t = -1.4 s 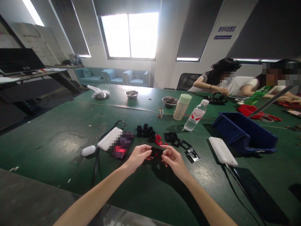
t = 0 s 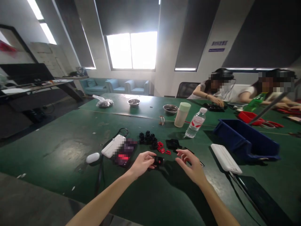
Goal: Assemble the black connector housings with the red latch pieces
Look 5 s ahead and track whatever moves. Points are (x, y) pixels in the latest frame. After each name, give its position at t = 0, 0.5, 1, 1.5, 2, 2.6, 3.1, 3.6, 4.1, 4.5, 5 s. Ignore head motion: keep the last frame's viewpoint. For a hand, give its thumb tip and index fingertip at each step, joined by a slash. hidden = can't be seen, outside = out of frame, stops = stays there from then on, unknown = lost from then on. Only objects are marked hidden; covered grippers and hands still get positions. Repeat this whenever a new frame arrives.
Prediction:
black connector housing with red latch: (158, 161) (164, 171) (206, 188) (206, 184) (206, 180) stops
black rectangular connector housing: (195, 162) (195, 162) (195, 162) (195, 162) (195, 163) (175, 156) (176, 155) (164, 164) (162, 166) (159, 166) (161, 168)
small black connector insert: hidden hidden hidden hidden hidden hidden hidden hidden (150, 151) (150, 157) (150, 159)
left hand: (157, 159)/(156, 156) (163, 170)/(162, 166) (160, 166)/(158, 165) (159, 167)/(159, 167) (159, 169)/(157, 167) (155, 162)/(157, 161) (152, 159)/(154, 156) (155, 152)/(156, 148) (152, 153)/(153, 149) (151, 160)/(156, 147) (151, 164)/(154, 148)
right hand: (175, 156)/(174, 151) (166, 174)/(162, 166) (207, 188)/(201, 182) (202, 171)/(201, 161) (193, 166)/(189, 157) (176, 159)/(174, 150) (175, 156)/(174, 148) (161, 166)/(159, 157) (158, 168)/(156, 156) (156, 166)/(157, 160) (163, 171)/(162, 170)

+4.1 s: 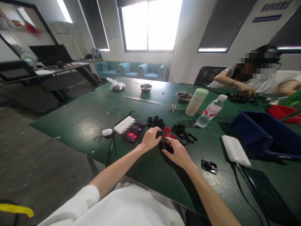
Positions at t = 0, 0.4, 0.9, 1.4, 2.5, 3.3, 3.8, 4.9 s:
small black connector insert: (159, 134) (158, 139) (157, 140) (156, 141) (162, 145) (161, 145) (162, 145) hidden
left hand: (160, 136)/(161, 132) (158, 142)/(164, 131) (158, 145)/(162, 132) (158, 143)/(162, 139) (163, 151)/(167, 144) (164, 152)/(167, 141) (162, 152)/(166, 141) (166, 151)/(166, 139)
right hand: (164, 149)/(164, 139) (162, 148)/(164, 143) (169, 152)/(167, 151) (170, 153)/(169, 147) (169, 151)/(167, 144) (168, 151)/(167, 144) (168, 151)/(168, 144) (169, 149)/(167, 141)

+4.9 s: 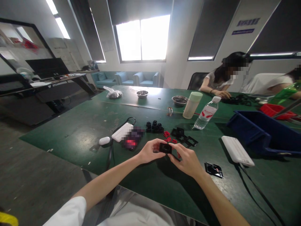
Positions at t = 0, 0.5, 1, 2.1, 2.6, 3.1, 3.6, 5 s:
left hand: (167, 156)/(166, 144) (166, 154)/(166, 144) (166, 153)/(165, 142) (162, 151)/(165, 146) stops
right hand: (170, 153)/(168, 145) (170, 152)/(169, 148) (171, 151)/(171, 150) stops

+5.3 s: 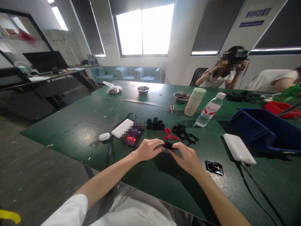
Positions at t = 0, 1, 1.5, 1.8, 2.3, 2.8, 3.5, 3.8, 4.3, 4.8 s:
left hand: (163, 148)/(164, 145) (163, 147)/(164, 146) (162, 147)/(164, 145) (161, 146)/(165, 147) (166, 156)/(166, 143) (167, 156)/(168, 146) (164, 153)/(167, 144) stops
right hand: (171, 150)/(171, 149) (171, 149)/(171, 150) (170, 150)/(172, 145) (171, 149)/(171, 141) (169, 150)/(168, 146) (168, 152)/(167, 147) (178, 137)/(177, 138) (176, 139)/(175, 139) stops

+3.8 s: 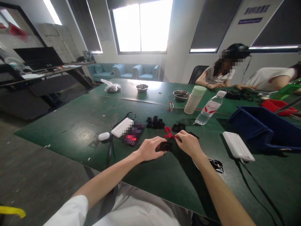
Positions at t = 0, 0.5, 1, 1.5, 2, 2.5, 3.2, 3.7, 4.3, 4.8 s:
black rectangular connector housing: (166, 147) (166, 146) (166, 144) (163, 140) stops
red latch piece: (174, 136) (174, 136) (177, 135) (180, 140) (173, 141) (169, 141) (168, 143) stops
left hand: (164, 152)/(167, 143) (164, 152)/(167, 143) (166, 150)/(166, 140) (164, 146)/(164, 136) (163, 145)/(164, 135) (161, 144)/(164, 135) stops
right hand: (176, 138)/(175, 138) (175, 137)/(175, 138) (176, 136)/(175, 136) (176, 141)/(174, 139) (173, 142)/(173, 139) (172, 143)/(169, 142) (170, 145)/(167, 143) stops

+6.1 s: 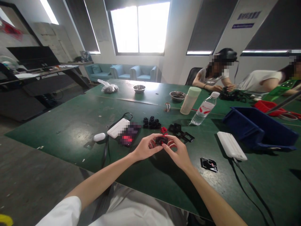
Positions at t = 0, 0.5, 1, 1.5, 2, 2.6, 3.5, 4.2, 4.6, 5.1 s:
left hand: (162, 147)/(164, 136) (163, 148)/(163, 137) (163, 149)/(163, 139) (163, 149)/(161, 140) (164, 150)/(161, 140) (164, 147)/(162, 140) (161, 141)/(163, 136) stops
right hand: (164, 144)/(164, 137) (163, 145)/(164, 139) (162, 146)/(164, 141) (161, 147)/(164, 141) (161, 147)/(164, 141) (162, 144)/(163, 141) (164, 142)/(165, 138) (161, 145)/(163, 140) (162, 144)/(162, 139) (162, 150)/(160, 139)

